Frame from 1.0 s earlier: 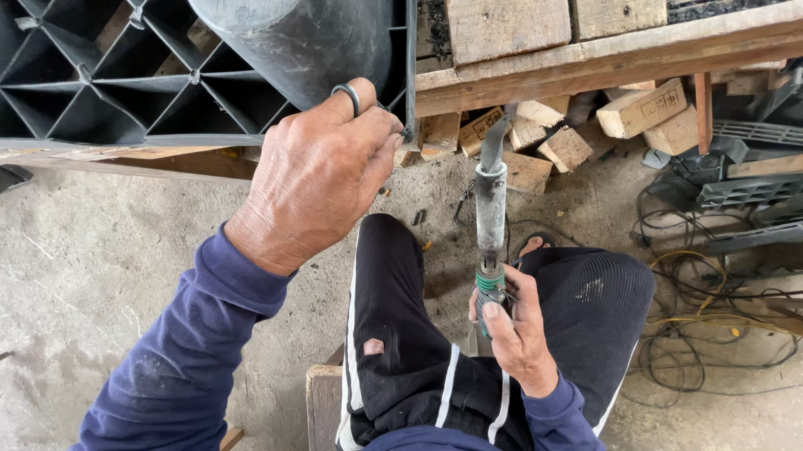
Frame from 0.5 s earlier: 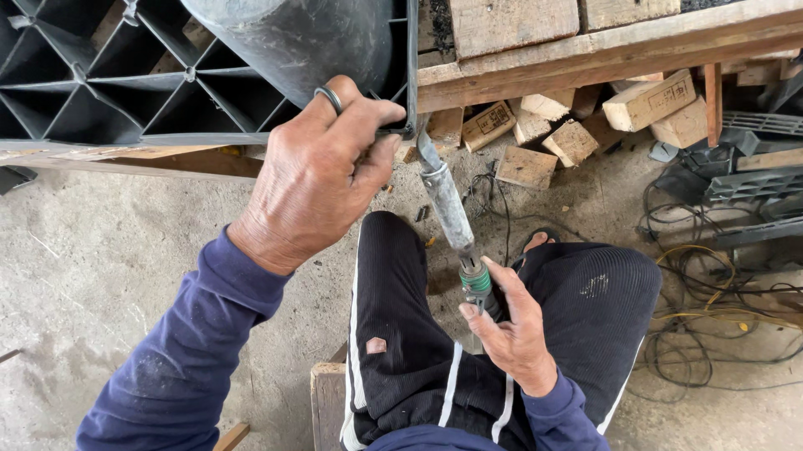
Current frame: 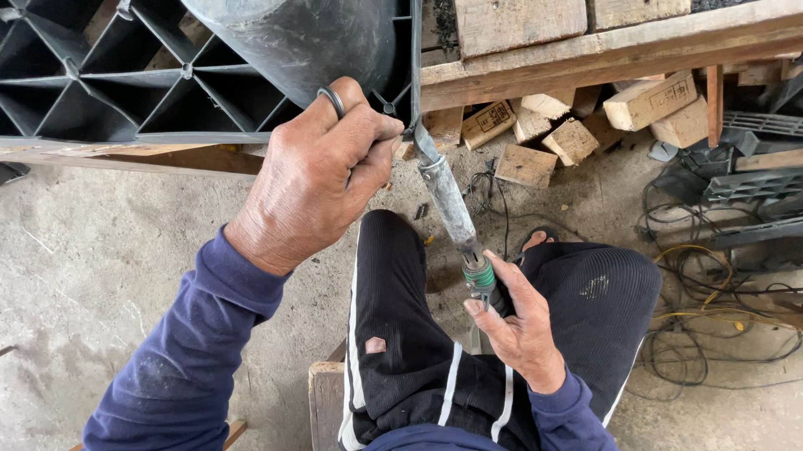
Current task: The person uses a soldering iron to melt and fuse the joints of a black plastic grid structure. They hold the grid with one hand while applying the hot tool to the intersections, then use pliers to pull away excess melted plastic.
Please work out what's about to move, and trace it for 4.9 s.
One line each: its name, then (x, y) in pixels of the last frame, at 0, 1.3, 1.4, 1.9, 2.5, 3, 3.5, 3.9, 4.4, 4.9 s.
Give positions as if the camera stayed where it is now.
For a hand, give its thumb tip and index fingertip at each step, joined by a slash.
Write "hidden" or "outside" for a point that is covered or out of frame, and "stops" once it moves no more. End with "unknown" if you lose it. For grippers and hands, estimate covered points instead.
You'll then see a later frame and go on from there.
soldering iron with green and black handle: (463, 236) (460, 240) (460, 240) (457, 240) (450, 243) (446, 244) (446, 245) (463, 241) (513, 233) (566, 219)
left hand: (391, 142)/(390, 129) (396, 147)/(390, 136) (396, 148)/(390, 136) (392, 147)/(387, 133) (379, 149)/(381, 132) (382, 151)/(382, 133) (384, 151)/(386, 134) (385, 152)/(386, 136) (384, 153)/(374, 137) (370, 157)/(356, 156)
right hand: (465, 306)/(484, 256) (459, 306)/(484, 259) (459, 307)/(484, 261) (460, 307)/(481, 265) (451, 317)/(468, 269) (445, 315)/(465, 268) (443, 316)/(466, 269) (468, 319)/(484, 269) (540, 319)/(553, 256) (621, 324)/(637, 229)

